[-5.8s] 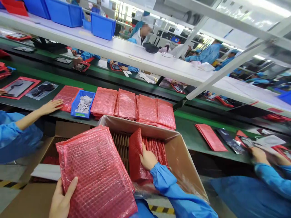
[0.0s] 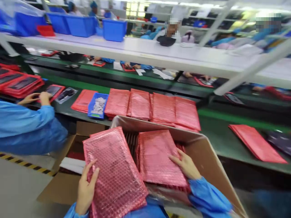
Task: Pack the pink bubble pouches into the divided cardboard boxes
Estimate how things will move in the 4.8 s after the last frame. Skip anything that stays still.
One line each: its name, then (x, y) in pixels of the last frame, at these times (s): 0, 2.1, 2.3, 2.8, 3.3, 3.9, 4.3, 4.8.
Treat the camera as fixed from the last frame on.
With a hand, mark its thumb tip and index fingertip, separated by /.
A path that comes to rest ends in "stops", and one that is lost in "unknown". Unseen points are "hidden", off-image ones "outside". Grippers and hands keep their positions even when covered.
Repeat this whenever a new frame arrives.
stack of pink bubble pouches: (115, 174) (114, 164) (113, 168) (114, 167) (114, 169) (118, 173) (104, 172) (102, 173)
pink bubble pouch: hidden (158, 154) (155, 159) (135, 144) hidden hidden hidden hidden
pink bubble pouch: hidden (115, 165) (114, 168) (115, 167) (115, 169) (120, 170) (145, 170) (139, 156)
left hand: (99, 169)/(97, 162) (97, 165)/(97, 158) (98, 165)/(95, 158) (98, 165)/(96, 158) (86, 161)/(90, 158) (97, 166)/(95, 160) (93, 172)/(87, 167) (87, 173)/(81, 168)
right hand: (169, 156)/(168, 149) (168, 150)/(164, 147) (164, 154)/(162, 146) (135, 151)/(136, 141) (131, 143)/(130, 152) (130, 161)/(133, 161) (152, 157)/(151, 155) (142, 148)/(144, 140)

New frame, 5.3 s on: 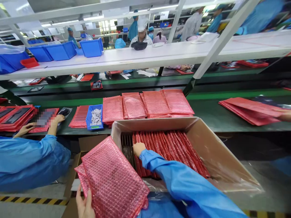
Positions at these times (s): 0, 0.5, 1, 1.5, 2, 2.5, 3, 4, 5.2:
stack of pink bubble pouches: (113, 180) (115, 184) (116, 185) (117, 185) (116, 186) (111, 193) (110, 193) (116, 189) (132, 156)
pink bubble pouch: (115, 179) (117, 180) (117, 182) (119, 181) (117, 180) (159, 158) (136, 155) (133, 153) hidden
left hand: (88, 186)/(82, 182) (95, 181)/(84, 177) (95, 180)/(84, 178) (95, 181)/(85, 178) (88, 185)/(86, 181) (93, 186)/(92, 185) (91, 186)/(90, 185) (92, 182)/(91, 181) (135, 177)/(135, 187)
right hand: (134, 148)/(134, 149) (133, 170)/(125, 167) (131, 170)/(125, 169) (132, 168)/(122, 163) (122, 160)/(122, 155) (158, 149)/(158, 147) (137, 149)/(138, 142) (128, 152)/(131, 155) (131, 150)/(131, 140)

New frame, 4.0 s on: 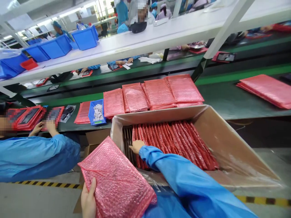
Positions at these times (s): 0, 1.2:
stack of pink bubble pouches: (117, 182) (135, 150)
left hand: (94, 176)/(95, 174) (136, 171)/(136, 180)
right hand: (130, 146)/(133, 149) (133, 144)/(133, 134)

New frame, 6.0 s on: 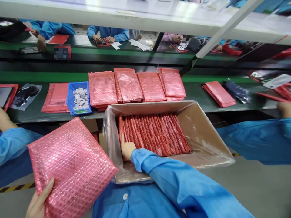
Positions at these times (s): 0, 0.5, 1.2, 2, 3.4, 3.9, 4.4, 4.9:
pink bubble pouch: (72, 170) (122, 164) (134, 146) (119, 139) hidden hidden hidden hidden
pink bubble pouch: (128, 84) (128, 84) (128, 84) (128, 84) (129, 86) (158, 122) (150, 154) (124, 141)
left hand: (54, 187)/(52, 182) (104, 166)/(105, 162) (108, 157)/(106, 151) (107, 159)/(106, 154) unknown

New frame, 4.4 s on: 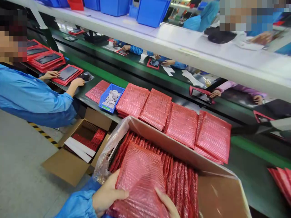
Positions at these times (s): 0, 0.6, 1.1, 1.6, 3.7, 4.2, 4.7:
pink bubble pouch: (140, 183) (119, 151) (120, 154) (119, 149) hidden hidden hidden
small white sachets: hidden hidden hidden hidden (123, 106) (145, 165) (184, 193)
small white sachet: hidden hidden hidden hidden hidden (139, 161) (128, 148)
left hand: (130, 196)/(132, 169) (108, 151)/(110, 143) (105, 149)/(109, 145) (105, 148)/(108, 145) (126, 106)/(124, 105) (146, 159)/(142, 161) (124, 150)/(128, 150)
right hand: (158, 193)/(153, 187) (129, 153)/(136, 138) (129, 159)/(137, 143) (119, 148)/(124, 139) (155, 183)/(156, 183) (154, 167)/(145, 165) (183, 187)/(180, 188)

